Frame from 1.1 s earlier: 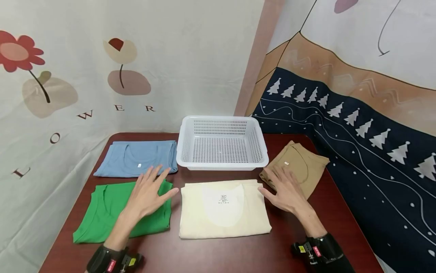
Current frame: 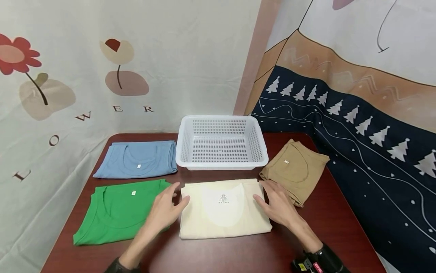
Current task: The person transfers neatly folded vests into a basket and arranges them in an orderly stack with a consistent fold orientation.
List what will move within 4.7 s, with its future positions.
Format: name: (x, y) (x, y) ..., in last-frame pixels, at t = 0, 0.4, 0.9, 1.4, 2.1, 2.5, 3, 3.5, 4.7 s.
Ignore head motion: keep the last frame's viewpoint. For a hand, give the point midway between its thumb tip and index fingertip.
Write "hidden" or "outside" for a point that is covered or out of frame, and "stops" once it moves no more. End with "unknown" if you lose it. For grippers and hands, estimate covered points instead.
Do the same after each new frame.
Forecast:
cream folded vest: (224, 209) (224, 209) (225, 209) (226, 211) (226, 211) (226, 211) (225, 206) (226, 202) (220, 161)
left hand: (183, 191) (186, 194) (187, 194) (193, 198) (194, 201) (193, 200) (189, 193) (186, 187) (182, 146)
right hand: (259, 190) (261, 192) (261, 193) (258, 198) (257, 199) (257, 198) (260, 190) (264, 183) (259, 146)

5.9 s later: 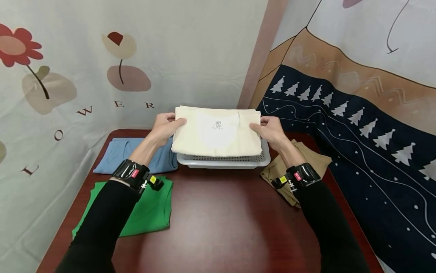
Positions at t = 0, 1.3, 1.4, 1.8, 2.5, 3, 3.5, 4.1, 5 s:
cream folded vest: (217, 132) (220, 139) (220, 139) (220, 141) (220, 147) stops
left hand: (185, 117) (194, 126) (193, 126) (196, 129) (197, 133) (196, 135) (193, 132) (202, 135) (203, 130)
right hand: (253, 123) (250, 129) (250, 131) (252, 134) (248, 137) (247, 138) (244, 140) (242, 138) (242, 131)

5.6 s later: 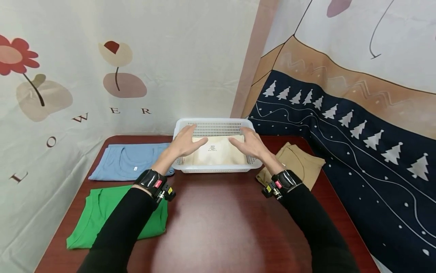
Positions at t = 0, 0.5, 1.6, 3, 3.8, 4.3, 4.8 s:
left hand: (201, 131) (197, 139) (158, 165) (98, 189) (86, 194) (87, 199) (86, 203)
right hand: (236, 132) (232, 138) (202, 168) (165, 200) (167, 194) (163, 195) (157, 196)

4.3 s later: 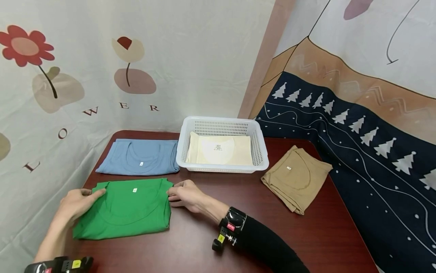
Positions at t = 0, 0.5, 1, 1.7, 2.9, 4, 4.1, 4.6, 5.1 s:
green folded vest: (126, 209) (125, 208) (125, 209) (125, 209) (141, 207) (166, 204) (167, 203) (172, 199) (177, 186)
left hand: (95, 192) (94, 196) (94, 198) (94, 199) (116, 195) (149, 192) (150, 192) (155, 189) (160, 174)
right hand: (169, 192) (162, 192) (158, 196) (158, 200) (175, 200) (205, 201) (207, 200) (217, 196) (225, 183)

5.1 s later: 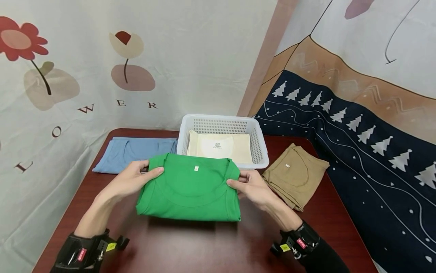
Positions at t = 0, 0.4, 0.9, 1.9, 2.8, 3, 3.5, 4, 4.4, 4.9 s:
green folded vest: (191, 188) (200, 172) (209, 156) (219, 137) (222, 131) (222, 133) (222, 139) (221, 143) stops
left hand: (162, 173) (171, 156) (181, 140) (195, 122) (197, 119) (197, 122) (193, 126) (195, 131) (197, 135) (197, 139)
right hand: (227, 182) (235, 167) (243, 151) (251, 132) (251, 127) (252, 129) (251, 133) (249, 137) stops

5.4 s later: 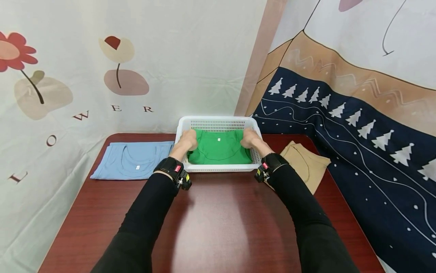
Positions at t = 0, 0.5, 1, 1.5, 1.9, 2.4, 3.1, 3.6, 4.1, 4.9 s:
left hand: (194, 144) (202, 141) (202, 137) (205, 141) (203, 134) (202, 128) (202, 131) (198, 138) (203, 148) (238, 169)
right hand: (246, 140) (240, 139) (239, 138) (240, 135) (241, 131) (241, 129) (240, 134) (241, 143) (246, 150) (276, 155)

